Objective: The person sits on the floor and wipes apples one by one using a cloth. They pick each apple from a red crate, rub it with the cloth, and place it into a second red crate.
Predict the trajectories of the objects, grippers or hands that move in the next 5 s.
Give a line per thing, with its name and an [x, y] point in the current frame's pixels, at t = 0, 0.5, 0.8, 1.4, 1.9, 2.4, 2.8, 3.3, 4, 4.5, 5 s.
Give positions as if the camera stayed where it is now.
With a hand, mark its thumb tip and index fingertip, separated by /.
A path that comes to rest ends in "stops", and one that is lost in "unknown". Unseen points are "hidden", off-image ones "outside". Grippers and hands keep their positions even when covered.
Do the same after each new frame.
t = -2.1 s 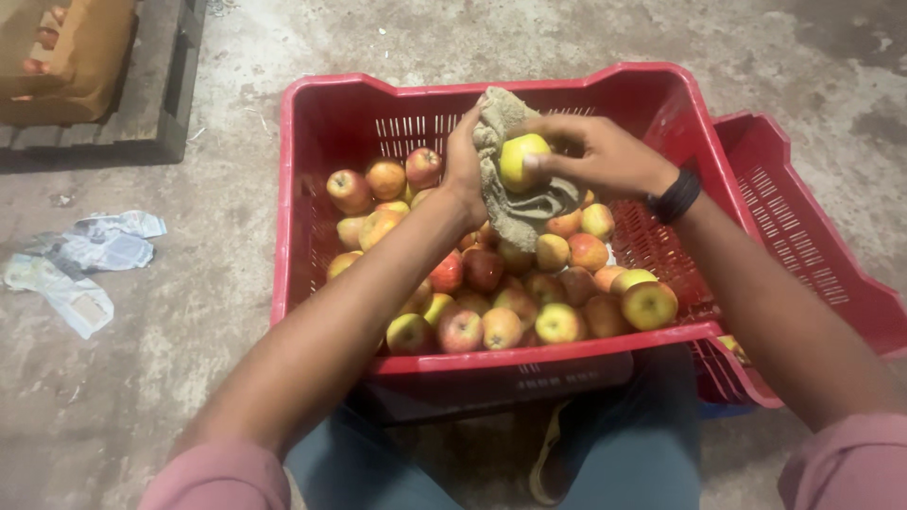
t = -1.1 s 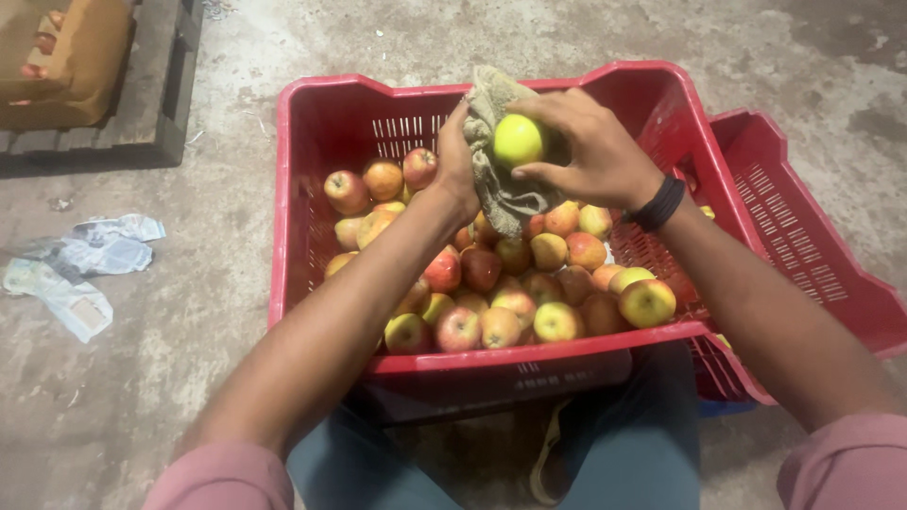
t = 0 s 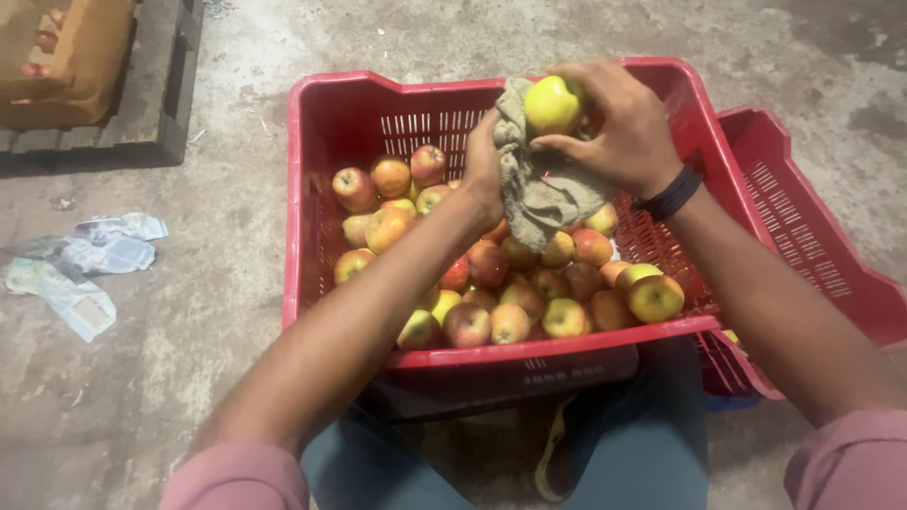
yellow-green apple: [553, 106] [551, 110] [541, 143] [545, 157] [546, 151] [559, 101] [552, 104] [552, 137] [554, 135] [555, 111] [558, 118]
right hand: [536, 146]/[550, 75] [550, 150]/[547, 87] [548, 171]/[533, 107] [556, 181]/[536, 126] [552, 179]/[535, 124] [559, 139]/[570, 73] [566, 142]/[559, 78] [554, 166]/[535, 100] [555, 169]/[543, 93] [548, 151]/[549, 64] [559, 150]/[567, 87]

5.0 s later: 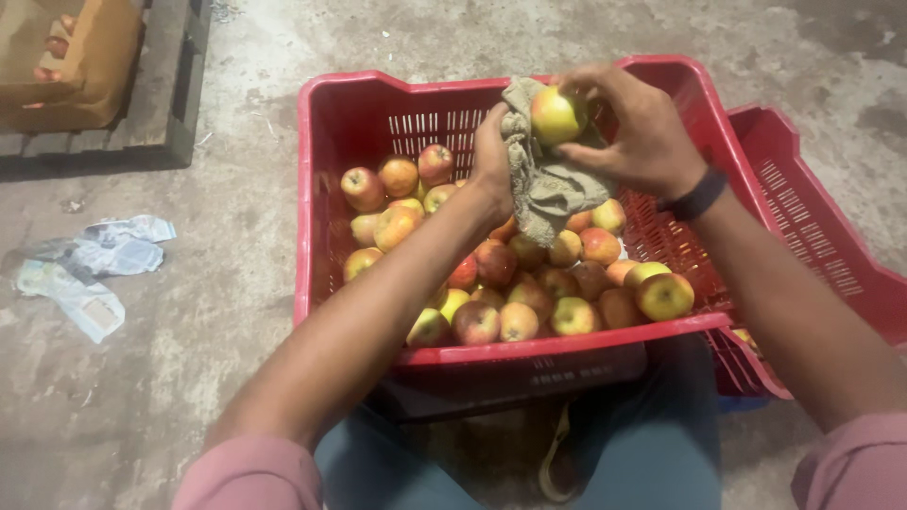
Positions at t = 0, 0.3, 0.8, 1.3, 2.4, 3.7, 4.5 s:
yellow-green apple: [558, 115] [545, 130] [555, 129] [557, 104] [547, 123] [550, 132] [556, 113]
right hand: [560, 147]/[567, 84] [556, 149]/[543, 86] [551, 146]/[563, 96] [552, 143]/[556, 79] [548, 161]/[533, 105] [551, 165]/[546, 105] [561, 163]/[551, 114]

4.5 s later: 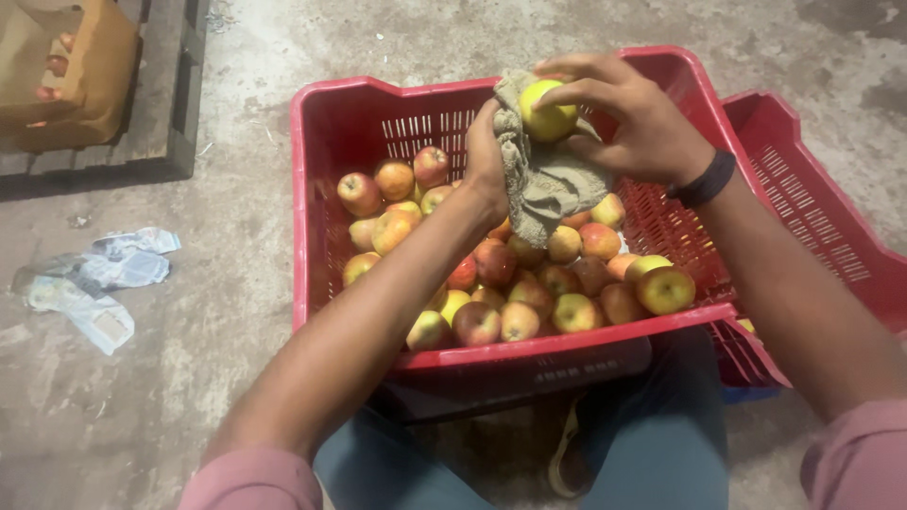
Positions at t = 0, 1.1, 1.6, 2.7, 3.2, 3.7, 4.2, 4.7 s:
grey-beige cloth: [544, 173] [550, 178] [551, 184] [552, 178] [550, 180] [537, 148] [541, 139] [533, 129]
yellow-green apple: [548, 111] [554, 107] [558, 130] [564, 98] [557, 134] [587, 104] [783, 142] hidden
left hand: [501, 96]/[549, 94] [507, 105]/[555, 98] [511, 107]/[559, 103] [515, 108]/[565, 109] [514, 101]/[562, 107] [491, 89]/[535, 86] [486, 82]/[531, 80] [469, 82]/[516, 77]
right hand: [555, 161]/[544, 112] [550, 157]/[544, 96] [547, 163]/[544, 94] [550, 139]/[565, 58] [553, 153]/[553, 103] [595, 131]/[599, 71] [778, 123]/[800, 132] [650, 111]/[648, 99]

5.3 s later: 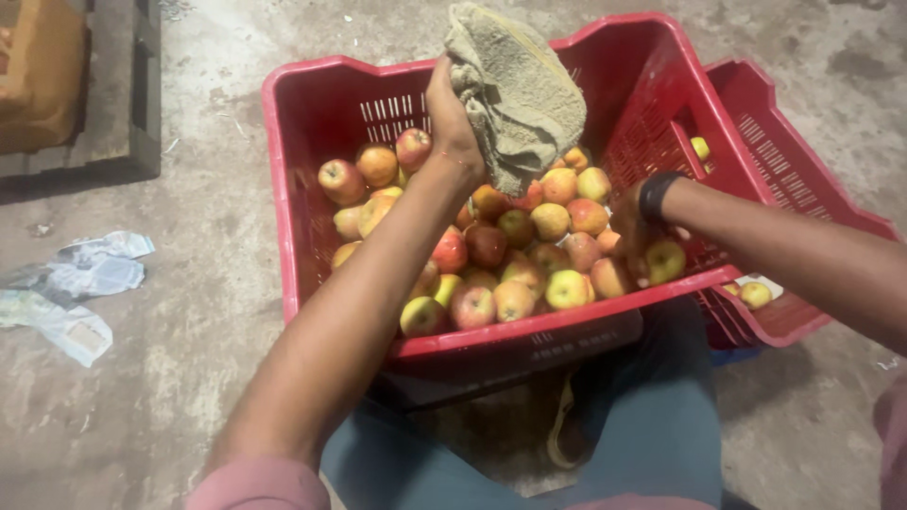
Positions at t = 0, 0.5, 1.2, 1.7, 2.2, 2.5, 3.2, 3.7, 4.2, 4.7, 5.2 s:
grey-beige cloth: [516, 99] [500, 117] [503, 138] [519, 156] [513, 146] [516, 141] [519, 140] [521, 150] [532, 165] [532, 163] [523, 154]
large red-yellow apple: [660, 261] [591, 129] [527, 111] [525, 120] [513, 97] [520, 85] [522, 84] [529, 108] [533, 123] [533, 111] [524, 99]
left hand: [451, 46]/[497, 46] [442, 64]/[493, 60] [454, 72]/[499, 69] [439, 64]/[512, 67] [432, 65]/[500, 58] [437, 61]/[508, 55] [444, 59]/[508, 54] [449, 58]/[509, 56] [464, 70]/[535, 78] [456, 80]/[530, 88] [455, 73]/[524, 80]
right hand: [650, 267]/[648, 238] [594, 102]/[581, 113] [519, 79]/[533, 103] [526, 102]/[535, 105] [524, 113]/[518, 76] [534, 80]/[535, 58] [532, 56]/[537, 55] [532, 82]/[524, 67] [531, 98]/[544, 108] [540, 116]/[529, 100] [532, 120]/[520, 80]

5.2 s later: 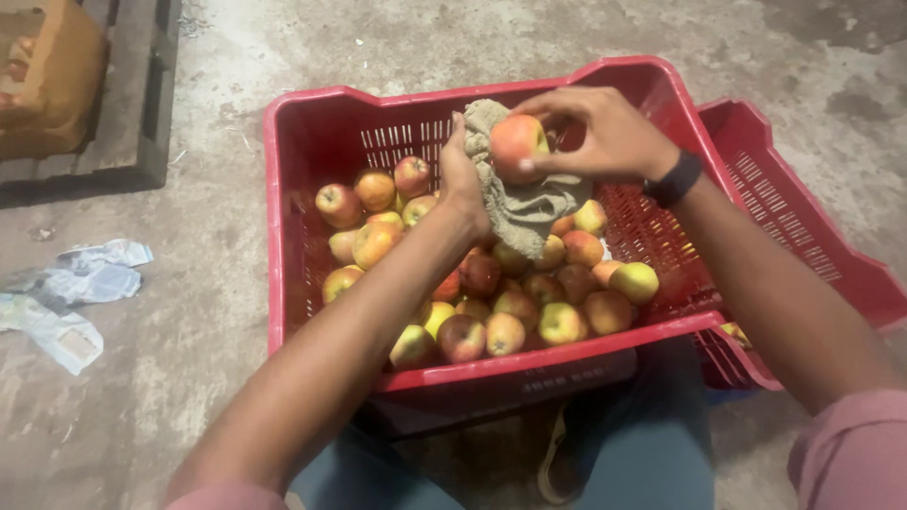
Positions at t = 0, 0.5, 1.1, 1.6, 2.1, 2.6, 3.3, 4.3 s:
grey-beige cloth: [522, 190] [525, 196] [501, 172] [513, 174] [510, 173] [526, 185] [529, 191] [521, 188]
large red-yellow apple: [519, 147] [522, 158] [531, 168] [522, 131] [532, 110] [534, 126] [527, 156] [528, 143]
left hand: [458, 109]/[526, 118] [464, 119]/[532, 127] [456, 112]/[506, 106] [456, 109]/[507, 102] [462, 110]/[511, 103] [479, 117]/[530, 111] [479, 115]/[529, 112] [480, 106]/[522, 109]
right hand: [530, 162]/[520, 121] [533, 166]/[521, 129] [542, 199]/[512, 138] [532, 165]/[531, 70] [528, 162]/[511, 83] [536, 166]/[515, 100] [541, 179]/[520, 111] [527, 163]/[517, 96]

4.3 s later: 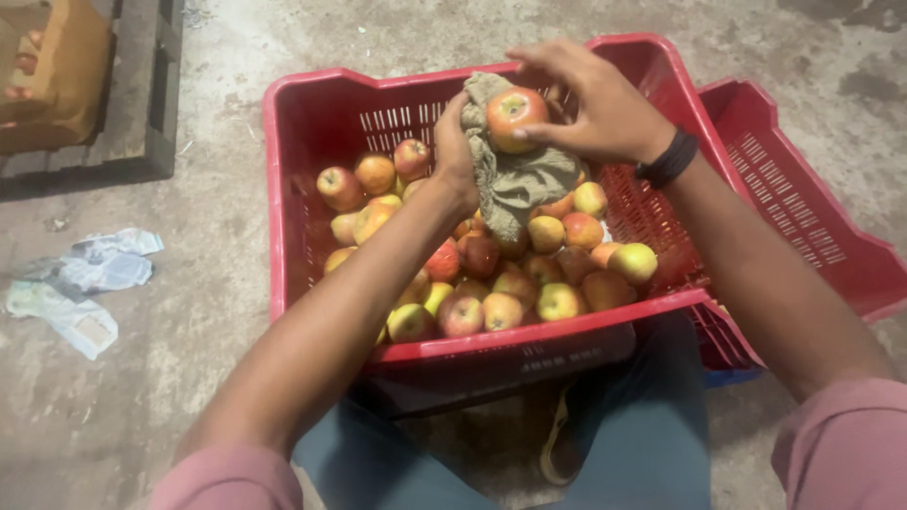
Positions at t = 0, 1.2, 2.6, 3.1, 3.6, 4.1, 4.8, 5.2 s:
large red-yellow apple: [516, 119] [518, 111] [521, 112] [520, 115] [527, 142] [515, 136] [510, 122] [513, 125]
left hand: [470, 84]/[512, 87] [470, 83]/[520, 89] [475, 90]/[521, 91] [480, 99]/[527, 103] [475, 103]/[517, 106] [466, 96]/[507, 93] [456, 93]/[491, 89] [465, 97]/[508, 96]
right hand: [515, 139]/[504, 71] [520, 149]/[513, 84] [531, 144]/[517, 44] [529, 147]/[508, 66] [532, 175]/[503, 118] [522, 168]/[507, 96] [511, 151]/[507, 87] [509, 164]/[495, 96]

